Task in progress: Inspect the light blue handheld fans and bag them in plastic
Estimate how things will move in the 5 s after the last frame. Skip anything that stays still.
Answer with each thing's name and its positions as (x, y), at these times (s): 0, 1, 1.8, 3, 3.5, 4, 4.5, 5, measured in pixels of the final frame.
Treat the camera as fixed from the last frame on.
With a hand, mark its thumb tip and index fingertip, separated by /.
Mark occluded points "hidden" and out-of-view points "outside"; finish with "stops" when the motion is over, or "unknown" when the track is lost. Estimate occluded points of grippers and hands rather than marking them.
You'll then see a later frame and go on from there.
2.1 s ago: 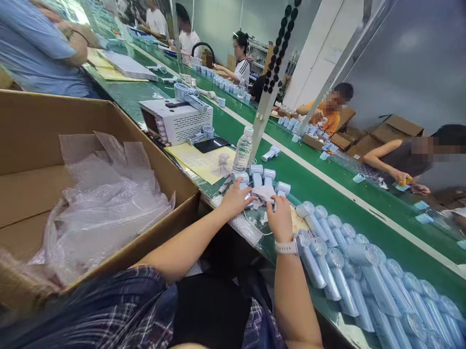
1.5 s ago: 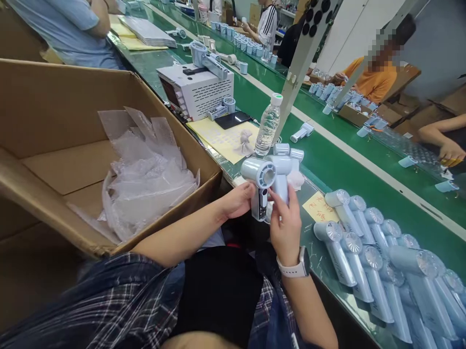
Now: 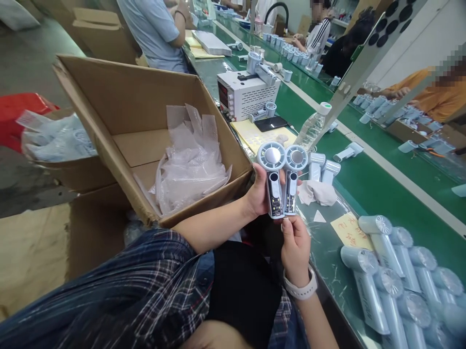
light blue handheld fan: (273, 176) (277, 181) (277, 182) (279, 181) (274, 179) (277, 193) (275, 186) (269, 179)
white charging cable: (287, 219) (278, 226) (281, 228) (281, 226) (290, 223) (293, 229) (289, 226) (302, 231)
left hand: (257, 157)/(281, 183) (263, 177)/(284, 193) (264, 183)/(286, 196) (266, 176)/(288, 193) (258, 157)/(279, 187) (258, 192)/(284, 201) (258, 181)/(280, 196) (254, 150)/(277, 177)
right hand: (286, 217)/(277, 225) (281, 222)/(275, 235) (283, 223)/(274, 232) (282, 224)/(277, 230) (291, 221)/(284, 235) (295, 222)/(287, 236) (290, 221)/(284, 236) (308, 227)/(304, 227)

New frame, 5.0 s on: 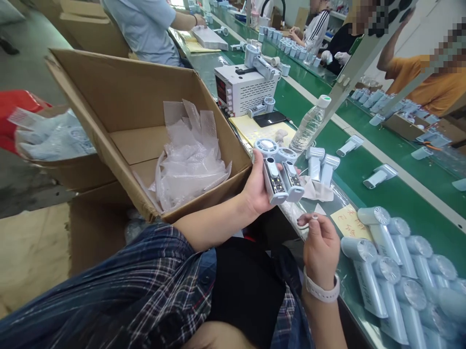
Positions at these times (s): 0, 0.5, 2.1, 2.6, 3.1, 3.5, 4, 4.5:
light blue handheld fan: (271, 173) (277, 175) (283, 172) (273, 163) (263, 155) (265, 138) (277, 137) (285, 144)
light blue handheld fan: (289, 174) (298, 178) (309, 170) (296, 153) (285, 138) (280, 128) (266, 124) hidden
light blue handheld fan: (380, 175) (380, 175) (380, 175) (380, 175) (380, 175) (380, 175) (398, 149) (425, 109)
white charging cable: (304, 222) (309, 226) (301, 220) (298, 224) (293, 207) (298, 219) stops
left hand: (255, 143)/(279, 170) (261, 142)/(285, 171) (266, 160)/(290, 184) unknown
right hand: (310, 218)/(305, 219) (319, 223)/(315, 222) (301, 219)/(291, 225) (298, 220)/(289, 233) (298, 216)/(290, 226) (400, 185)/(399, 188) unknown

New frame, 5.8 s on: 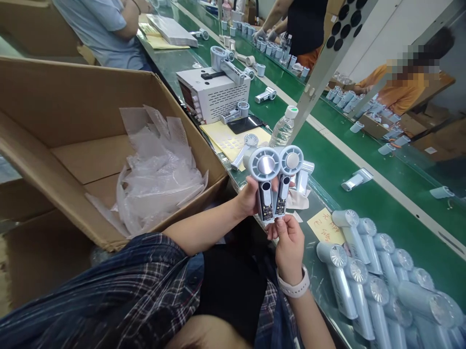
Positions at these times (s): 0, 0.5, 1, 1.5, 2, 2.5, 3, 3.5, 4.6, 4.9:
light blue handheld fan: (264, 179) (260, 174) (259, 174) (259, 173) (258, 173) (247, 156) (247, 171) (262, 188) (306, 225) (302, 224)
light blue handheld fan: (287, 174) (278, 170) (276, 170) (274, 169) (273, 169) (252, 144) (243, 163) (261, 196) (276, 207) (281, 207)
light blue handheld fan: (357, 180) (357, 180) (357, 180) (357, 180) (357, 180) (378, 189) (307, 193) (311, 191) stops
white charging cable: (274, 222) (272, 219) (266, 220) (267, 223) (261, 225) (256, 209) (247, 225) (274, 233) hidden hidden
left hand: (248, 178)/(274, 192) (244, 165)/(267, 181) unknown
right hand: (279, 216)/(275, 228) (274, 221)/(267, 230) (268, 217)/(264, 233) (269, 218)/(264, 234) (307, 204)/(303, 207) (333, 173)/(335, 168) (296, 206)/(298, 196) (274, 231)/(269, 242) (292, 240)/(293, 227) (290, 236)/(292, 221)

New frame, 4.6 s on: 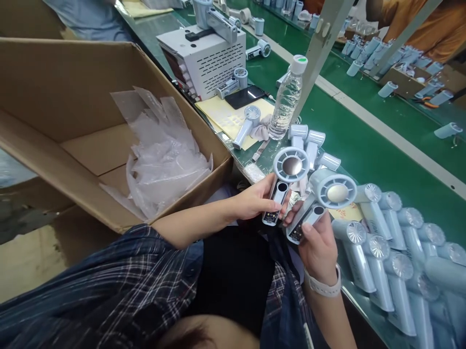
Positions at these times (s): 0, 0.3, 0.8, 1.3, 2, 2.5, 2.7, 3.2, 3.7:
light blue handheld fan: (320, 202) (316, 201) (318, 203) (313, 201) (308, 198) (311, 210) (305, 207) (313, 213) (310, 209)
light blue handheld fan: (284, 181) (289, 182) (284, 182) (276, 177) (272, 182) (275, 194) (272, 193) (270, 190) (277, 195)
left hand: (286, 208)/(285, 188) (288, 210)/(287, 193) (287, 201)/(285, 188) (280, 192)/(276, 184) (276, 186)/(273, 179) (267, 192)/(269, 186) (273, 204)/(280, 192) (270, 191)/(277, 188) (269, 205)/(276, 187)
right hand: (304, 219)/(306, 205) (302, 215)/(304, 199) (305, 215)/(305, 205) (306, 211)/(300, 206) (316, 203)/(296, 203) (318, 216)/(300, 207) (317, 208)/(297, 202) (326, 214)/(306, 209) (314, 206)/(309, 197)

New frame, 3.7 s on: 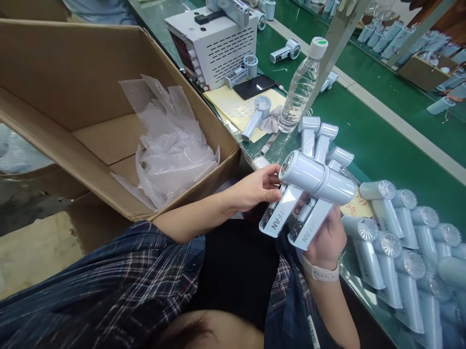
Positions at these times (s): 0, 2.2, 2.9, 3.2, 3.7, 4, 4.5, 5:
light blue handheld fan: (323, 204) hidden (294, 199) (281, 219) (279, 234) (286, 246) (283, 245) (281, 239)
light blue handheld fan: (291, 188) (252, 160) (277, 244) (268, 250) (261, 254) (262, 268) stops
white wiping cloth: (305, 178) (305, 178) (305, 178) (299, 165) (278, 214) (282, 223) (280, 221) (284, 197)
left hand: (285, 197)/(288, 180) (275, 117)/(264, 88) (274, 233)/(286, 227) (268, 247)/(268, 194) (268, 247)/(276, 223) (273, 259)/(278, 234) (271, 266)/(272, 242) (267, 261)/(282, 222)

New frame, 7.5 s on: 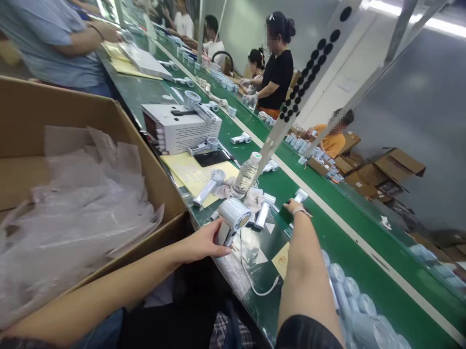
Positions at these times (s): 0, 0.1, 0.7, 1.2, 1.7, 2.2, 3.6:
light blue handheld fan: (230, 223) (221, 214) (234, 230) (219, 229) (216, 232) (214, 231) (195, 235)
light blue handheld fan: hidden hidden hidden (235, 232) (233, 228) (233, 227) (221, 227)
white charging cable: (250, 281) (250, 281) (250, 281) (216, 290) (219, 287) (219, 287) (250, 265)
left hand: (234, 252)/(239, 224) (227, 231)/(228, 219) (232, 236)/(243, 234) (206, 236)/(226, 238) (199, 229)/(228, 239) (195, 226)/(224, 241) (170, 241)/(215, 246)

